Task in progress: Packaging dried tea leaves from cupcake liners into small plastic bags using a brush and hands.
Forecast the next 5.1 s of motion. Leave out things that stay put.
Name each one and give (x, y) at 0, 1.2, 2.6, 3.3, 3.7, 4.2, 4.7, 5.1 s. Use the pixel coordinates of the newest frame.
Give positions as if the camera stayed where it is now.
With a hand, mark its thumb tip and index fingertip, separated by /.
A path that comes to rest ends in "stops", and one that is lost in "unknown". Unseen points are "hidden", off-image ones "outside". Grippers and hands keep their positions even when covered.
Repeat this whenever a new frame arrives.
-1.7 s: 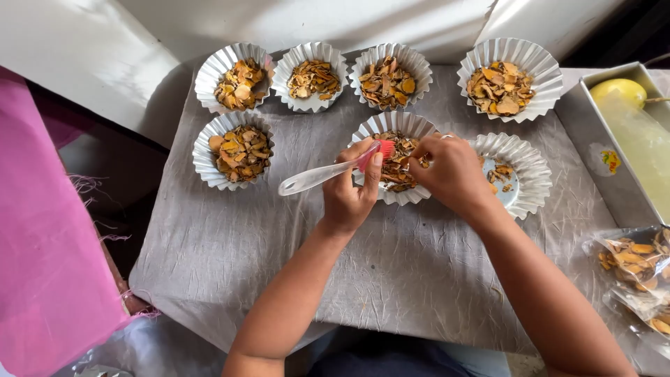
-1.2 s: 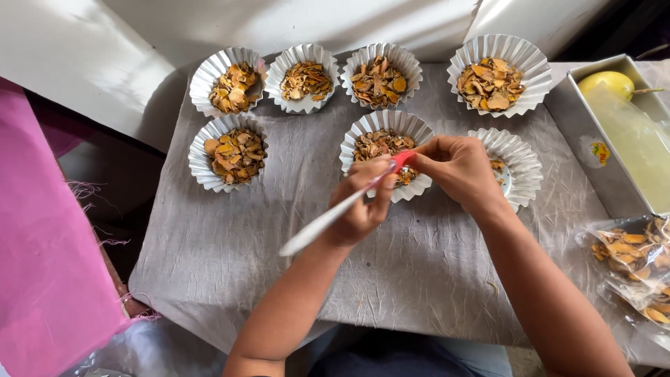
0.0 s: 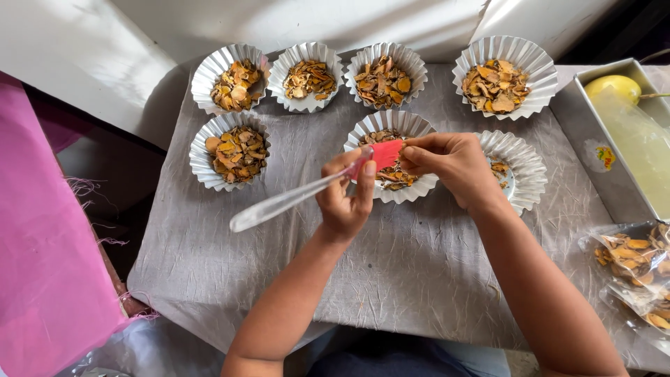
red silicone brush with clear handle: (319, 185) (326, 165) (321, 147) (320, 153) (345, 183) (320, 157) (321, 164) (351, 175)
fluted metal tin: (500, 173) (500, 173) (504, 153) stops
left hand: (373, 169)/(361, 155) (369, 150)/(360, 134) (363, 143)/(356, 129) (363, 144)/(355, 130) (391, 166)/(385, 149) (364, 146)/(353, 129) (370, 152)/(363, 138) (395, 164)/(390, 147)
right hand: (405, 151)/(403, 144) (395, 157)/(393, 154) (456, 190)/(464, 167) (397, 143)/(396, 140) (409, 151)/(408, 145) (461, 142)/(463, 134) (400, 158)/(396, 157) (416, 157)/(410, 156)

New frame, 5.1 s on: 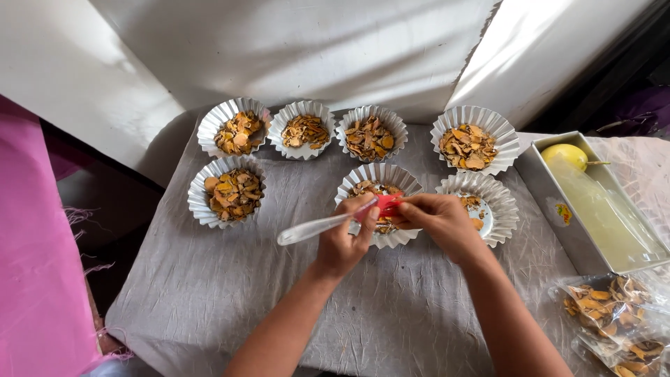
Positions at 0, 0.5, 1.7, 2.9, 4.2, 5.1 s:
red silicone brush with clear handle: (340, 219) (319, 207) (306, 205) (306, 213) (307, 199) (329, 203)
left hand: (380, 211)/(376, 196) (359, 200)/(351, 186) (348, 199)/(341, 183) (353, 200)/(345, 186) (349, 191)/(340, 178) (364, 199)/(358, 187)
right hand: (398, 206)/(394, 204) (387, 214)/(388, 202) (451, 192)/(449, 182) (394, 202)/(389, 192) (372, 215)/(371, 198) (382, 191)/(381, 187)

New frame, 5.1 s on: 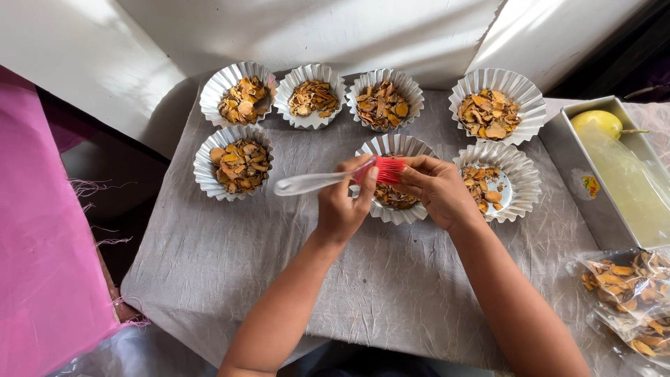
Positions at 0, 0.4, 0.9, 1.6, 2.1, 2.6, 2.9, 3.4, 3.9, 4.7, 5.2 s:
red silicone brush with clear handle: (340, 177) (325, 182) (325, 174) (330, 191) (334, 182) (331, 178) (323, 192) (330, 184) (316, 176) (342, 180) (323, 176)
left hand: (378, 173)/(371, 160) (369, 172)/(362, 157) (369, 169)/(360, 153) (380, 178)/(373, 164) (372, 174)/(366, 159) (374, 169)/(365, 154) (376, 182)/(366, 165) (377, 174)/(370, 160) (363, 166)/(352, 151) (386, 176)/(378, 163) (372, 171)/(364, 157)
right hand: (397, 164)/(395, 160) (437, 159)/(440, 150) (416, 182)/(411, 167) (416, 176)/(414, 171) (462, 180)/(475, 167) (396, 180)/(400, 180) (405, 168)/(402, 163) (433, 163)/(428, 157) (410, 180)/(411, 167) (405, 173)/(402, 162) (443, 168)/(443, 152)

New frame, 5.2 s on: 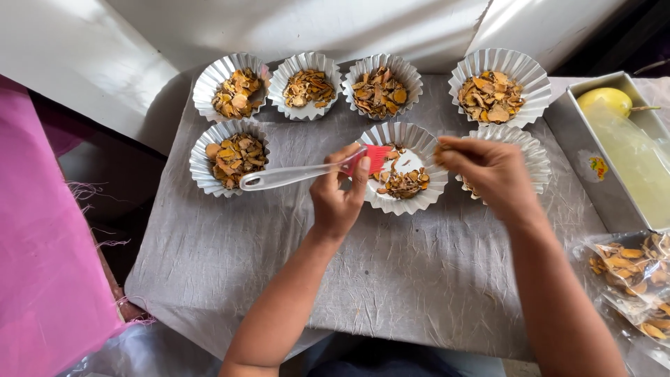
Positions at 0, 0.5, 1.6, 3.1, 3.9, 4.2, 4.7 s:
red silicone brush with clear handle: (317, 170) (325, 164) (319, 168) (309, 161) (335, 172) (349, 182) (337, 177)
left hand: (367, 163)/(358, 149) (372, 163)/(362, 147) (370, 163)/(358, 146) (357, 155)/(346, 141) (384, 170)/(373, 154) (393, 170)/(383, 156) (378, 172)/(371, 154)
right hand: (441, 156)/(440, 140) (409, 189)/(403, 170) (445, 145)/(435, 140) (407, 164)/(399, 159) (407, 157)/(402, 151) (405, 160)/(401, 155) (482, 160)/(482, 145)

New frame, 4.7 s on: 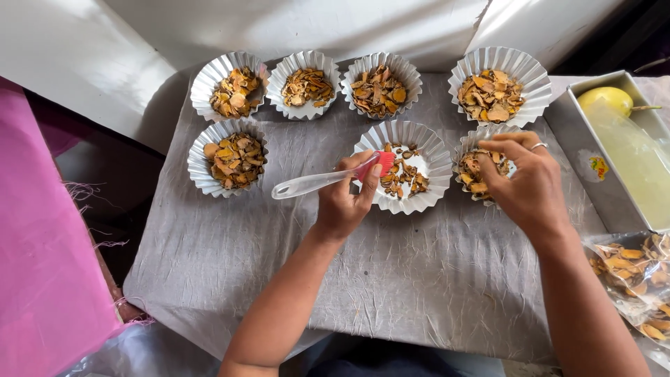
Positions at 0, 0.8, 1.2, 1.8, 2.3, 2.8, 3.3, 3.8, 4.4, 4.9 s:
red silicone brush with clear handle: (335, 177) (322, 159) (314, 169) (328, 169) (324, 159) (325, 158) (307, 166) (317, 165) (311, 159) (308, 154)
left hand: (377, 171)/(370, 154) (362, 157)/(352, 144) (362, 160)/(351, 146) (370, 166)/(363, 149) (362, 154)/(355, 142) (364, 158)/(356, 146) (356, 155)/(345, 140) (367, 160)/(357, 146) (350, 146)/(343, 135) (351, 147)/(343, 135)
right hand: (480, 160)/(481, 144) (394, 170)/(389, 160) (401, 164)/(397, 158) (481, 181)/(481, 170) (388, 194)/(385, 144) (402, 180)/(403, 183) (418, 152)/(416, 140) (404, 158)/(403, 148) (415, 183)/(417, 162) (381, 180)/(382, 180)

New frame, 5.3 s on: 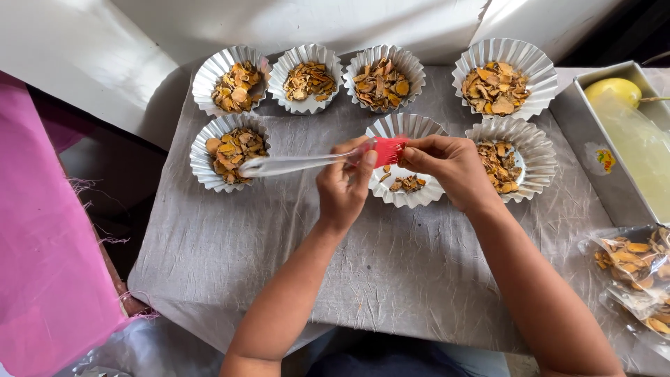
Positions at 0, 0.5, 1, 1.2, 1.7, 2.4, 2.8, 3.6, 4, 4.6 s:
red silicone brush with clear handle: (327, 159) (322, 157) (319, 160) (321, 156) (332, 159) (337, 160) (337, 159) (336, 159) (338, 159) (341, 162)
fluted metal tin: (408, 160) (408, 160) (408, 160) (408, 160) (417, 179) stops
left hand: (373, 156)/(366, 142) (367, 154)/(359, 137) (359, 148)/(349, 133) (361, 146)/(352, 131) (373, 151)/(364, 136) (375, 152)/(367, 138) (375, 153)/(366, 138) (376, 157)/(370, 140) (378, 152)/(370, 137) (381, 153)/(372, 140)
right hand: (402, 152)/(401, 146) (473, 152)/(470, 143) (394, 159)/(390, 157) (374, 167)/(378, 162) (383, 227)/(385, 215) (397, 198)/(393, 192) (378, 191)/(382, 188) (426, 254)/(432, 217) (379, 227)/(380, 208) (390, 224)/(393, 224)

